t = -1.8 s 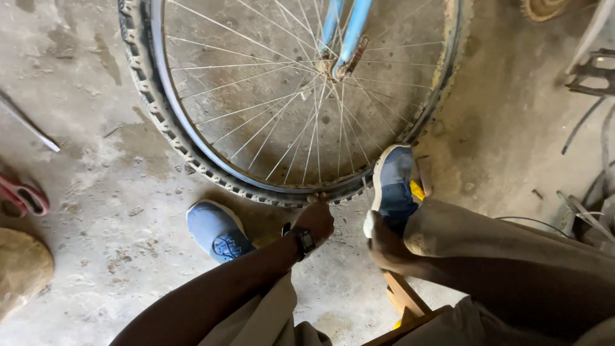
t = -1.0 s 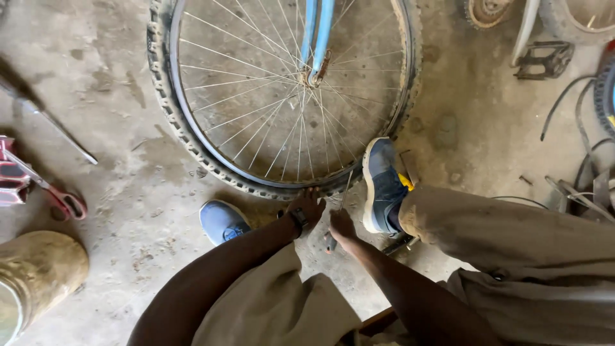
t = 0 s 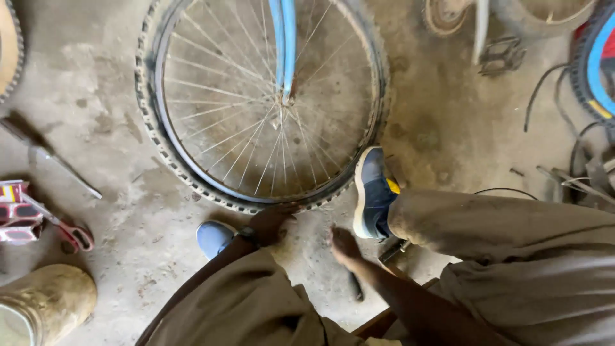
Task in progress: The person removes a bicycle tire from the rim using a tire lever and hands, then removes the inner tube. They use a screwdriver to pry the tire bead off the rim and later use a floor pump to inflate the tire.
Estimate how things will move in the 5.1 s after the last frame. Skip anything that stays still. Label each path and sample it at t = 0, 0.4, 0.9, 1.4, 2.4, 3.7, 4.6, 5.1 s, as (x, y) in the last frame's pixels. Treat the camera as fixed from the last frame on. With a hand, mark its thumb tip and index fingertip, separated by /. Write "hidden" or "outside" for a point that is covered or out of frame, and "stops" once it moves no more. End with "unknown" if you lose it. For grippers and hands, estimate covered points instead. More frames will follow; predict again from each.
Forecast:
blue Raleigh bicycle with knobby front wheel: (283, 100) (289, 89) (289, 89) (279, 67) (303, 69) (295, 60) (296, 45) (304, 61)
thin metal tire lever: (341, 200) (340, 214) hidden hidden hidden hidden hidden hidden
left hand: (283, 226)/(293, 213) (220, 200)/(215, 185) (162, 152)/(136, 136) (165, 130)/(179, 146) (315, 158)/(309, 151) (414, 110)/(397, 125) (417, 123)/(394, 140) (429, 122)/(405, 141)
right hand: (333, 222)/(330, 236) (343, 218)/(348, 217) (394, 66)/(391, 65) (397, 53)/(385, 73) (332, 148)/(340, 144) (441, 72)/(436, 79) (446, 96)/(441, 100) (455, 72)/(463, 72)

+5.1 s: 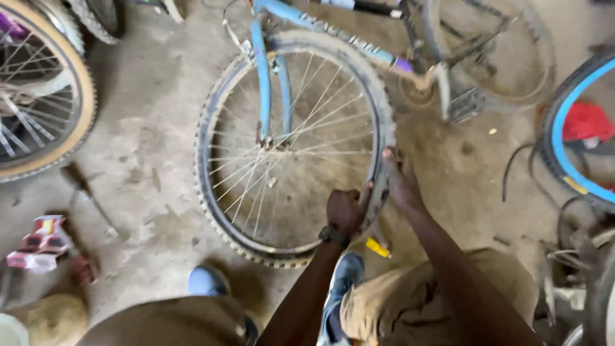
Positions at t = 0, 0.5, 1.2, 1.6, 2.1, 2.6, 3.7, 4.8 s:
blue Raleigh bicycle with knobby front wheel: (272, 145) (268, 148) (275, 153) (282, 148) (283, 148) (281, 150) (282, 155) (267, 126)
left hand: (371, 186)/(358, 203) (377, 159)/(371, 180) (388, 166)/(377, 191) (392, 163)/(381, 181) (381, 169)/(368, 189) (381, 147)/(383, 139) (384, 151)/(384, 146) (184, 216)/(201, 228)
right hand: (382, 147)/(400, 149) (377, 126)/(381, 135) (393, 150)/(395, 162) (395, 152)/(398, 161) (395, 142)/(402, 149) (392, 142)/(401, 147) (398, 146)/(402, 144) (365, 165)/(372, 175)

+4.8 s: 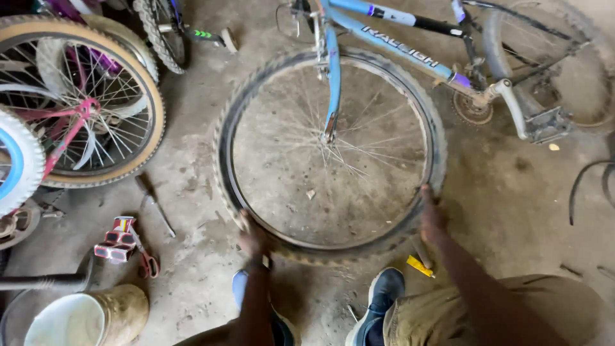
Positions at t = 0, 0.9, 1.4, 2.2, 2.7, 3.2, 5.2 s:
blue Raleigh bicycle with knobby front wheel: (327, 137) (338, 165) (324, 157) stops
gray floor pump with hose: (43, 283) (43, 283) (43, 283) (43, 283) outside outside (220, 281)
left hand: (247, 211)/(257, 225) (256, 181)/(245, 172) (269, 203)/(280, 204) (74, 285)/(73, 291) outside outside (256, 280)/(253, 272)
right hand: (423, 185)/(428, 195) (312, 255)/(309, 270) (239, 214)/(231, 200) (192, 255)/(188, 260) (217, 239)/(219, 243) (136, 265)/(139, 265) (306, 302)/(310, 300)

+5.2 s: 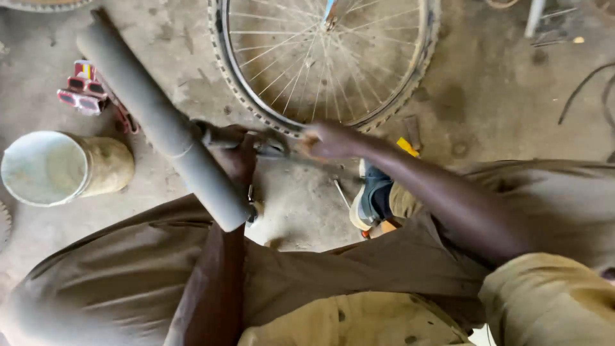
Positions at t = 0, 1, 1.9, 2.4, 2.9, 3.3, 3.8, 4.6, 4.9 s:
gray floor pump with hose: (211, 139) (212, 140) (163, 128) (109, 179) (57, 211) (62, 210) (61, 198) (136, 150) (133, 153)
yellow glue tube: (407, 147) (407, 147) (406, 125) (138, 43) (60, 90) (56, 105) stops
screwdriver with black and orange handle: (352, 210) (411, 102) hidden hidden hidden (67, 74) (82, 88) (82, 88) hidden
thin metal tire lever: hidden (413, 50) hidden hidden hidden (58, 60) (78, 78) hidden hidden
gray-brown sandpaper strip: (412, 131) hidden (411, 100) (120, 4) (45, 70) (68, 87) stops
left hand: (250, 137)/(247, 129) (254, 138)/(251, 126) (200, 126)/(192, 122) (135, 151)/(132, 148) (90, 170)/(92, 170) (97, 170)/(95, 171) (93, 162)/(93, 161) (164, 149)/(153, 159) (151, 136)/(142, 129)
right hand: (304, 151)/(307, 151) (403, 71)/(400, 73) (405, 118)/(414, 115) (156, 43)/(150, 37) (65, 90)/(63, 78) (78, 70)/(80, 61) (23, 54)/(35, 41) (284, 86)/(279, 77) (289, 53)/(280, 33)

